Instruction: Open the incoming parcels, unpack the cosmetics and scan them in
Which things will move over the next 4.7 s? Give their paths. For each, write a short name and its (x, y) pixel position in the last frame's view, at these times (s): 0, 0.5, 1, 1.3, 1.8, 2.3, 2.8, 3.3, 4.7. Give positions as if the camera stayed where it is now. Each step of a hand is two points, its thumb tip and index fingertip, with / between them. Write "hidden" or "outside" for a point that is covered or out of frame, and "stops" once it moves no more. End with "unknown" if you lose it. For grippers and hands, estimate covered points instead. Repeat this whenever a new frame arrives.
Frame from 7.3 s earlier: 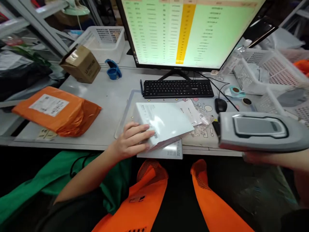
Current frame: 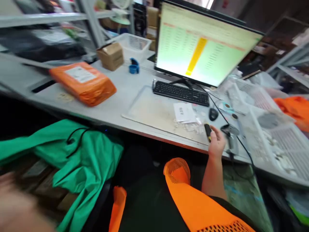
grey barcode scanner: (231, 134) (233, 134) (236, 132) (211, 122) (210, 127) (217, 130) (233, 136) stops
flat white sachet: (183, 112) (184, 109) (180, 99) (175, 117) (174, 99) (169, 105) (164, 120) stops
flat white sachet: (189, 119) (190, 115) (180, 111) (173, 124) stops
right hand: (212, 131)/(210, 126) (229, 137)/(237, 139) (225, 135)/(226, 135) (202, 130)/(206, 134) (202, 136)/(201, 128) (213, 135)/(216, 133) (207, 112)/(205, 112) (194, 100)/(195, 101) (200, 102)/(203, 97)

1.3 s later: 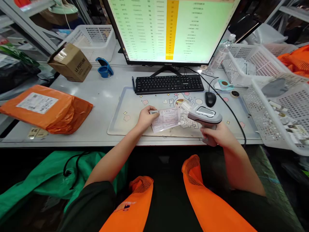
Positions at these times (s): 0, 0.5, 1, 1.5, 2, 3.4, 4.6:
grey barcode scanner: (206, 118) (206, 127) (216, 121) (235, 118) stops
flat white sachet: (165, 119) (156, 99) (151, 110) (154, 125) stops
left hand: (160, 115)/(157, 110) (164, 107)/(161, 108) (161, 114)/(157, 116) (150, 127)/(148, 120) (147, 126)/(146, 123) stops
right hand: (198, 130)/(203, 133) (199, 139)/(197, 128) (212, 128)/(215, 123) (200, 101)/(199, 100) (183, 90)/(184, 89) (191, 89)/(193, 82) (180, 92)/(182, 89)

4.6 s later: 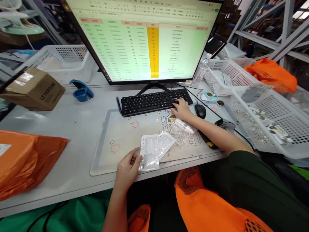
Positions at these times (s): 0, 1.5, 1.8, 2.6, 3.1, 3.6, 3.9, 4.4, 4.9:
flat white sachet: (149, 153) (154, 160) (154, 160) (165, 145) (173, 132) hidden hidden hidden hidden
flat white sachet: (166, 142) (166, 142) (166, 142) (168, 138) (172, 130) hidden hidden hidden hidden
clear bag of small white items: (182, 130) (188, 126) (202, 128) (246, 92) hidden hidden hidden hidden hidden
left hand: (140, 155)/(139, 150) (184, 129)/(187, 124) (203, 134)/(196, 131) (165, 148)/(157, 133) (170, 140)/(160, 125) (143, 112)/(134, 105) (145, 114)/(138, 106) stops
right hand: (171, 108)/(172, 104) (193, 134)/(192, 126) (207, 133)/(206, 122) (246, 98)/(248, 92) (169, 134)/(169, 131) (200, 96)/(200, 95) (195, 112)/(197, 105) (196, 112)/(196, 106) (196, 112)/(196, 107)

